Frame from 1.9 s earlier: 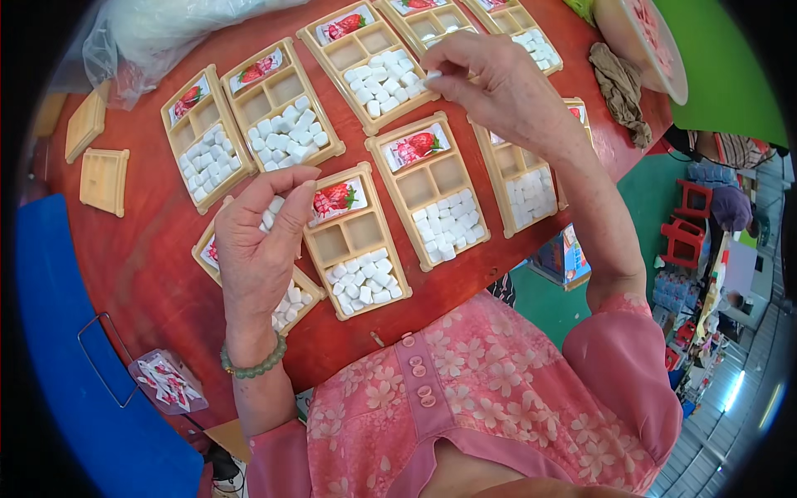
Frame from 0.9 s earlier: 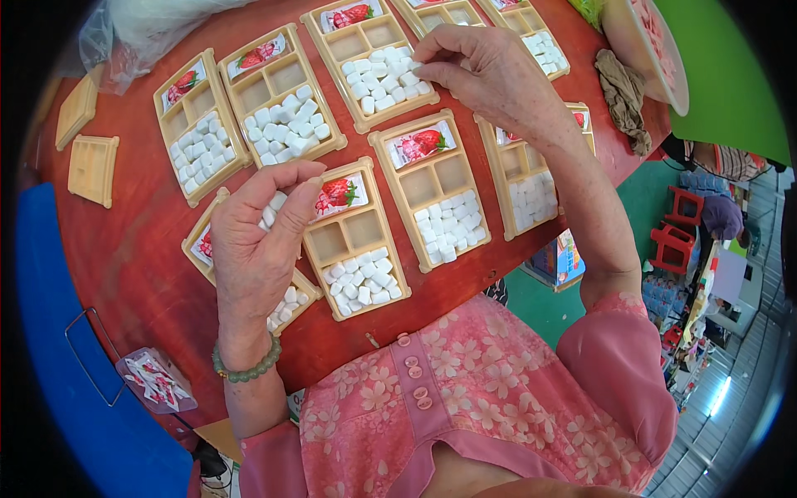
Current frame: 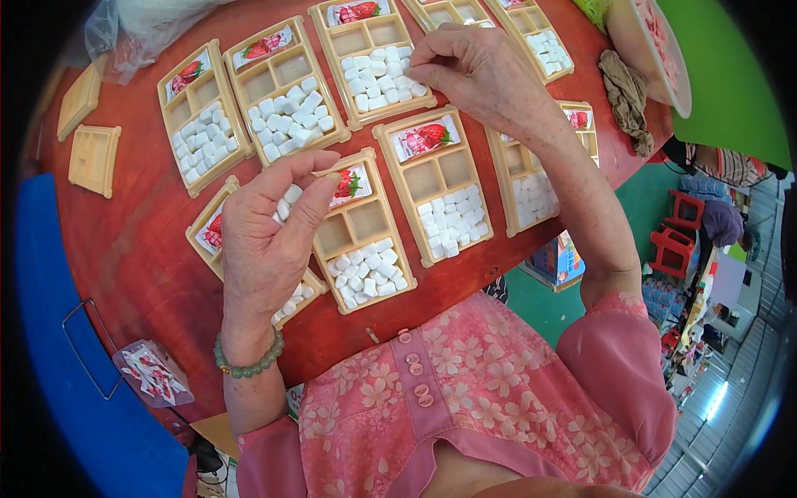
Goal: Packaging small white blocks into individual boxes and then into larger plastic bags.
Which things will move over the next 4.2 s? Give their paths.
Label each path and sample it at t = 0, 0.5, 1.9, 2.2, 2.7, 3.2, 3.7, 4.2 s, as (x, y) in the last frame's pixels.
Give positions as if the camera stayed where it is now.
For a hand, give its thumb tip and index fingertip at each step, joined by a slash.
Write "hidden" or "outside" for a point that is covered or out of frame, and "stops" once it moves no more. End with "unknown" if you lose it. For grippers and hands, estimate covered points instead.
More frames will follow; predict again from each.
handful of small white blocks: (286, 204) (281, 204) (319, 174) (325, 161) (410, 111) (417, 43) (464, 32) (413, 20)
left hand: (329, 185)/(333, 161) (325, 182)/(327, 163) (311, 118)/(352, 110) (311, 114)/(342, 89) (422, 69)/(434, 63) outside/(453, 12) outside/(497, 17) (462, 23)/(444, 30)
right hand: (419, 69)/(421, 67) (397, 144)/(403, 59) (516, 40)/(506, 36) (485, 97)/(486, 36) (481, 112)/(480, 46) (472, 101)/(472, 35) (504, 16)/(484, 7) (483, 32)/(475, 32)

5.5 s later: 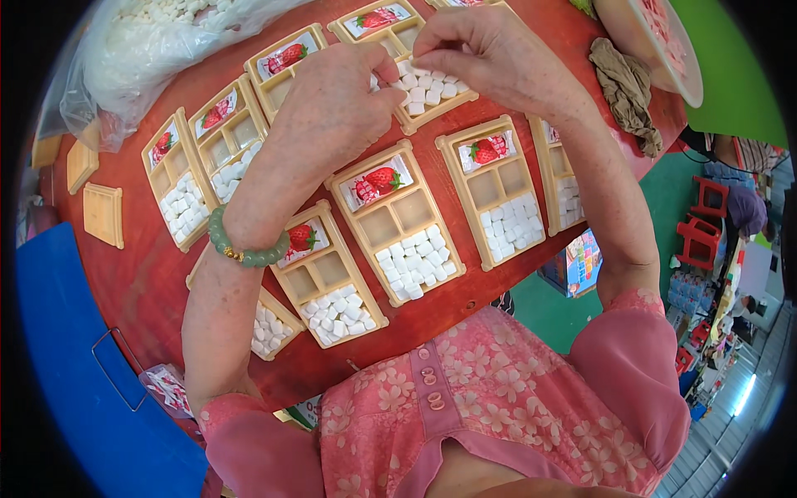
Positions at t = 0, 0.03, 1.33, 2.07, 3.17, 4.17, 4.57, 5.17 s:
handful of small white blocks: (375, 82) (375, 83) (358, 44) (336, 65) (368, 99) (391, 97) (392, 99) (393, 103)
left hand: (396, 89)/(383, 79) (396, 89)/(383, 79) (408, 38)/(404, 42) (384, 49)/(383, 70) (392, 85)/(405, 75) (416, 95)/(409, 88) (424, 103)/(412, 97) (423, 106)/(410, 102)
right hand: (432, 58)/(433, 56) (431, 62)/(431, 59) (420, 46)/(416, 38) (435, 93)/(429, 89) (435, 98)/(433, 92) (453, 98)/(454, 94) (454, 101)/(451, 93) (455, 96)/(457, 93)

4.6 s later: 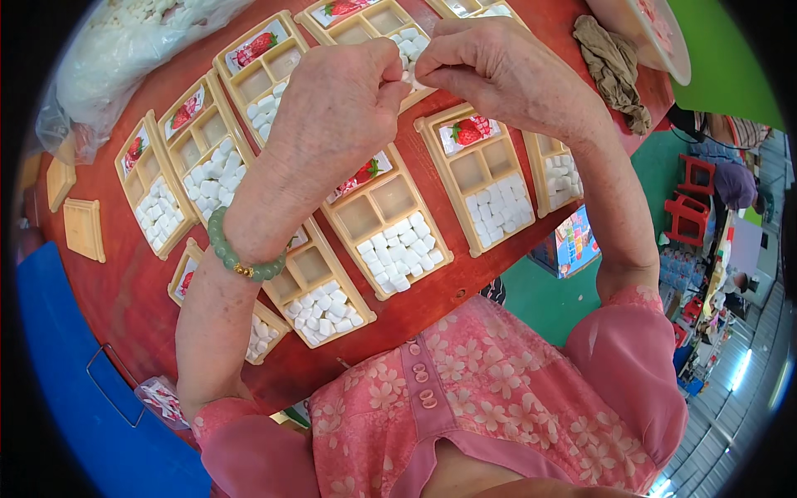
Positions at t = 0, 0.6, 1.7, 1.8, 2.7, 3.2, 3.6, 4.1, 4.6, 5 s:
handful of small white blocks: (367, 82) (368, 86) hidden hidden hidden hidden hidden hidden hidden (299, 106)
left hand: (401, 84)/(388, 78) (401, 87)/(386, 83) (378, 90)/(383, 63) (380, 89)/(385, 62) (380, 90)/(382, 66) (383, 91)/(382, 66) (383, 95)/(377, 67) (384, 100)/(380, 64) (382, 101)/(374, 65) (321, 50)/(344, 63)
right hand: (434, 80)/(429, 72) (434, 76)/(436, 72) (448, 90)/(438, 73) (444, 87)/(438, 76) (449, 89)/(446, 82) (437, 90)/(442, 82) (432, 90)/(419, 48) (408, 164)/(403, 51) (390, 181)/(387, 50) (366, 188)/(359, 59)

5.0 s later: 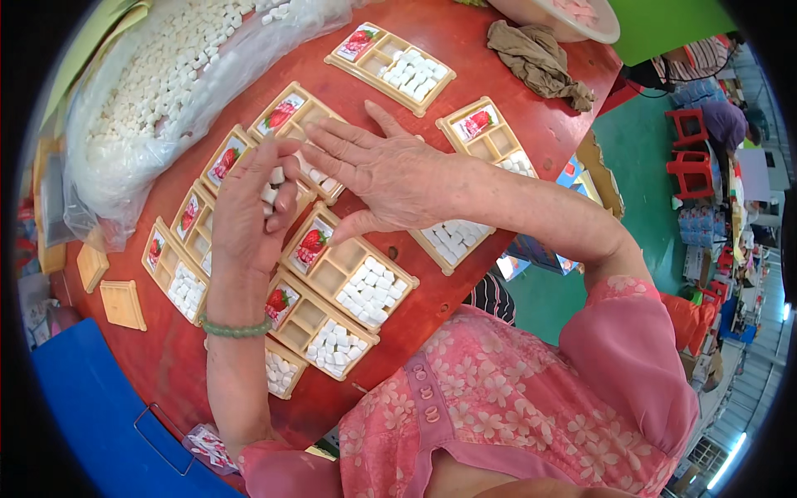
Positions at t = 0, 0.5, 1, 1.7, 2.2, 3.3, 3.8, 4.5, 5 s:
handful of small white blocks: (271, 190) (292, 167) (344, 117) (351, 103) (357, 94) hidden hidden hidden hidden
small white block: hidden hidden hidden (356, 54) (428, 57) (408, 60) (409, 61) hidden hidden
left hand: (274, 145)/(295, 149) (289, 122)/(310, 122) (351, 88)/(364, 83) (334, 20)/(364, 16) (362, 59)/(375, 63) (395, 85)/(398, 80) (393, 91)/(398, 86) (391, 87)/(386, 79) (392, 89)/(385, 82)
right hand: (342, 241)/(308, 142) (400, 141)/(405, 57) (423, 105)/(423, 42) (373, 57)/(364, 50) (434, 62)/(428, 64) (414, 58)/(407, 55) (415, 55)/(407, 56) (438, 69)/(415, 58) (446, 78)/(416, 62)

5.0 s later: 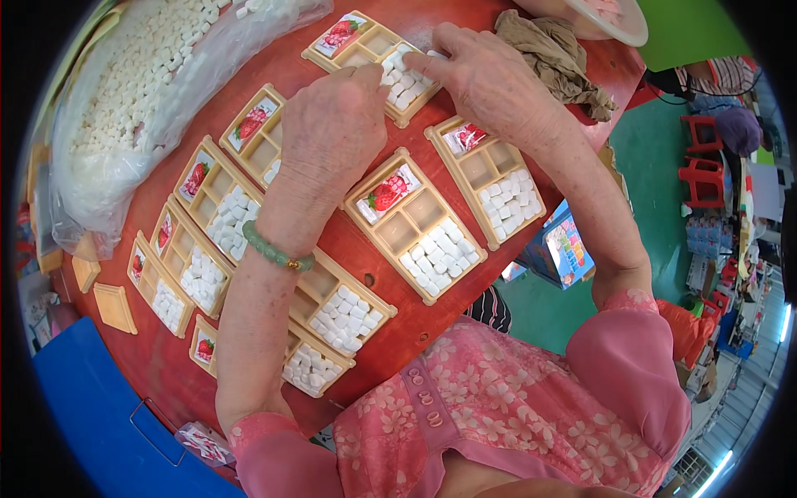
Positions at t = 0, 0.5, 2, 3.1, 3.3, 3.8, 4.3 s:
handful of small white blocks: hidden hidden hidden hidden hidden (386, 102) (308, 99)
left hand: (382, 90)/(374, 82) (379, 92)/(379, 84) (382, 90)/(400, 62) (386, 88)/(385, 67) (392, 92)/(392, 65) (352, 31)/(413, 74) (300, 51)/(328, 50)
right hand: (447, 76)/(411, 57) (446, 77)/(409, 59) (458, 75)/(418, 53) (474, 98)/(424, 59) (474, 99)/(420, 62) (413, 94)/(385, 48) (376, 101)/(365, 36)

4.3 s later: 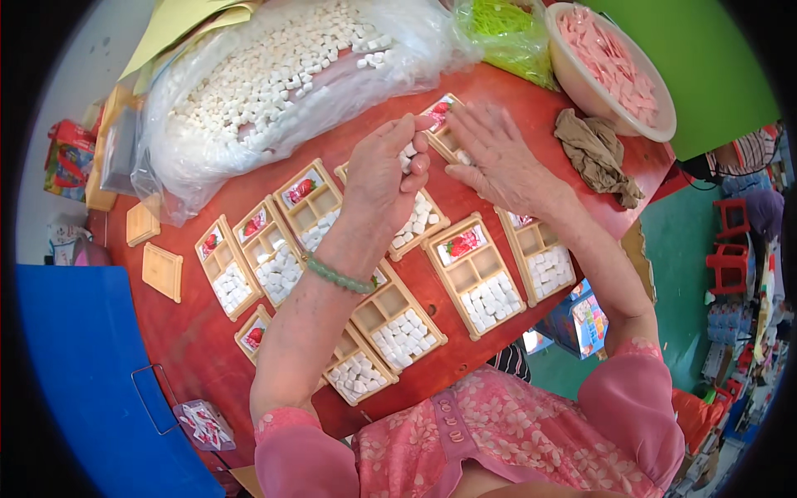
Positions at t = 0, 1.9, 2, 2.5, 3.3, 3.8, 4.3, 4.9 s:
stack of clear plastic lids: (122, 152) (122, 152) (122, 152) (122, 152) (138, 138) (135, 139) (132, 139) (123, 141)
left hand: (409, 117)/(428, 121) (155, 464)/(131, 403) (153, 460)/(134, 394) (116, 255)/(104, 242) (131, 142)/(124, 147) (126, 141)/(119, 146) (121, 145)/(116, 145) (111, 143)/(107, 149)
right hand: (453, 170)/(452, 114) (189, 479)/(148, 457) (187, 465)/(147, 441) (222, 317)/(231, 299) (357, 300)/(354, 278) (382, 328)/(372, 296) (378, 346)/(361, 305) (374, 343)/(353, 292)

